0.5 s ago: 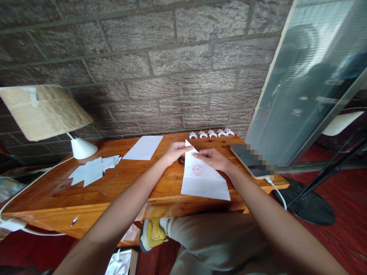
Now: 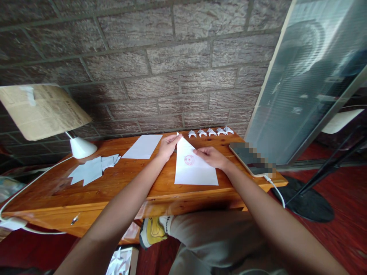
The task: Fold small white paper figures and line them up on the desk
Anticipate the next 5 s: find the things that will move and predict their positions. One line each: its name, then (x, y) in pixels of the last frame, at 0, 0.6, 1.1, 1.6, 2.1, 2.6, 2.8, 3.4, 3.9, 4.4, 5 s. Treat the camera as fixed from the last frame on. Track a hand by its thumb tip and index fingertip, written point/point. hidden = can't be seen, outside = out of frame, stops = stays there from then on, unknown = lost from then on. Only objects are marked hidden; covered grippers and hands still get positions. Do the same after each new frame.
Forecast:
white paper sheet with red stamp: (192, 165) (183, 157) (184, 154) (183, 159) (186, 185) (183, 175) (180, 167) (172, 160) (176, 156) (195, 188) (190, 175)
left hand: (183, 136)/(183, 140) (171, 130)/(172, 133) (182, 139)/(179, 132) (170, 130)/(169, 131) (193, 143)/(194, 142) (185, 137)/(184, 135) (176, 133)/(176, 131) (162, 129)/(160, 128) (163, 127)/(161, 127) (193, 144)/(194, 144) (186, 138)/(186, 139)
right hand: (194, 151)/(196, 161) (194, 152)/(196, 160) (195, 150)/(198, 158) (195, 155)/(200, 163) (195, 147)/(193, 152) (190, 159)/(190, 162) (190, 161)/(191, 164) (192, 162)/(192, 164) (195, 156)/(195, 159) (194, 151)/(193, 155) (192, 155)/(194, 160)

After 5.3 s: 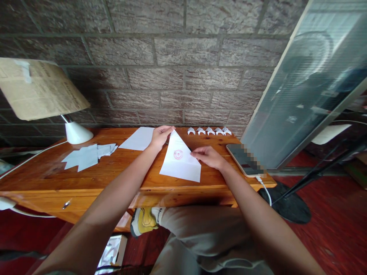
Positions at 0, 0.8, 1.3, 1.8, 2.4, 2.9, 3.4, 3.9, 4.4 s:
white paper sheet with red stamp: (179, 160) (174, 148) (180, 149) (187, 162) (187, 161) (188, 170) (186, 172) stops
left hand: (176, 127)/(174, 128) (160, 121)/(158, 124) (167, 123)/(165, 125) (179, 129)/(178, 130) (184, 136)/(185, 135) (191, 144)/(189, 147) (189, 138)/(189, 140) (188, 135)/(189, 138) (189, 138)/(188, 136)
right hand: (190, 154)/(191, 159) (194, 152)/(196, 156) (202, 144)/(201, 148) (191, 153)/(191, 156) (191, 152)/(193, 158) (192, 151)/(194, 158) (190, 155)/(194, 160) (190, 157)/(192, 161) (189, 158)/(192, 161)

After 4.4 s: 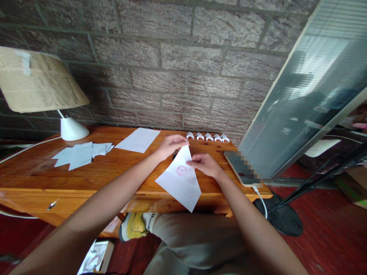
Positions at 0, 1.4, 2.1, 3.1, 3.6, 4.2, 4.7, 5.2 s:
white paper sheet with red stamp: (180, 179) (178, 166) (176, 154) (183, 171) (186, 170) (184, 167) (185, 153) (184, 143)
left hand: (188, 143)/(187, 141) (178, 132)/(179, 137) (180, 141)/(179, 136) (177, 131)/(176, 131) (181, 134)/(181, 134) (179, 131)/(182, 135) (179, 134)/(180, 136) (181, 140)/(181, 135)
right hand: (187, 163)/(189, 166) (188, 159)/(189, 165) (191, 158)/(190, 162) (187, 160)/(187, 165) (189, 158)/(190, 163) (190, 157)/(189, 160) (194, 151)/(192, 154) (202, 153)/(196, 143)

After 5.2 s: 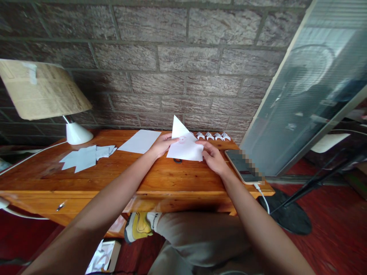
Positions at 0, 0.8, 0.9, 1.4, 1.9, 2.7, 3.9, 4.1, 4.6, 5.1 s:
white paper sheet with red stamp: (184, 143) (186, 134) (189, 135) (190, 134) (191, 134) (192, 145) (188, 169) stops
left hand: (181, 140)/(181, 135) (179, 139)/(181, 135) (180, 140)/(182, 137) (185, 141)/(184, 137) (189, 145)/(190, 141) (182, 144)/(182, 139) (191, 148)/(190, 144) (191, 144)/(188, 147) (193, 148)/(188, 153) (194, 150)/(194, 150)
right hand: (202, 152)/(196, 143) (204, 143)/(201, 146) (207, 141)/(205, 144) (202, 143)/(202, 145) (192, 152)/(191, 150) (223, 133)/(213, 136) (193, 156)/(191, 157) (193, 155)/(191, 156) (192, 156)/(190, 158) (192, 158)/(191, 159)

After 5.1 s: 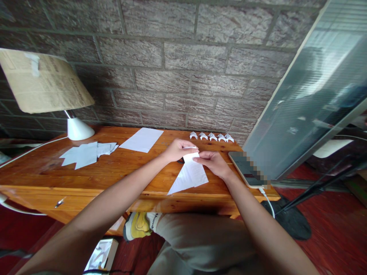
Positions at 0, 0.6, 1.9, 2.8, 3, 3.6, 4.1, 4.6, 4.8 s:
white paper sheet with red stamp: (191, 173) (190, 172) (191, 164) (186, 156) (186, 156) (185, 155) (183, 152) (186, 159) (189, 165)
left hand: (198, 151)/(198, 151) (198, 149)/(196, 151) (196, 148)/(194, 147) (195, 150)/(194, 150) (194, 149)/(194, 150) (192, 149)/(192, 150) (191, 143)/(191, 144) (195, 149)/(195, 148) (199, 156)/(199, 154)
right hand: (196, 159)/(194, 160) (195, 161)/(194, 158) (198, 155)/(196, 157) (197, 156)/(195, 156) (197, 156)/(196, 156) (197, 157)/(195, 157) (197, 158)/(194, 156) (198, 154)/(196, 157) (199, 151)/(196, 157)

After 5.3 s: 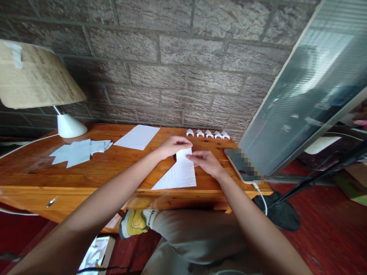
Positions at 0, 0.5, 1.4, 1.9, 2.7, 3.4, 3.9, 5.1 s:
white paper sheet with red stamp: (180, 172) (177, 178) (176, 161) (180, 161) (184, 156) (184, 160) (184, 164) (187, 163)
left hand: (192, 146)/(192, 146) (192, 151)/(192, 152) (182, 136)/(180, 136) (185, 135)/(184, 136) (193, 149)/(193, 146) (193, 156)/(195, 152) (195, 153)/(186, 158) (197, 153)/(188, 158)
right hand: (187, 157)/(186, 159) (189, 154)/(185, 156) (189, 162)/(191, 167) (200, 146)/(196, 152) (191, 158)/(188, 155) (196, 152)/(193, 150) (198, 148)/(196, 148) (202, 143)/(201, 143)

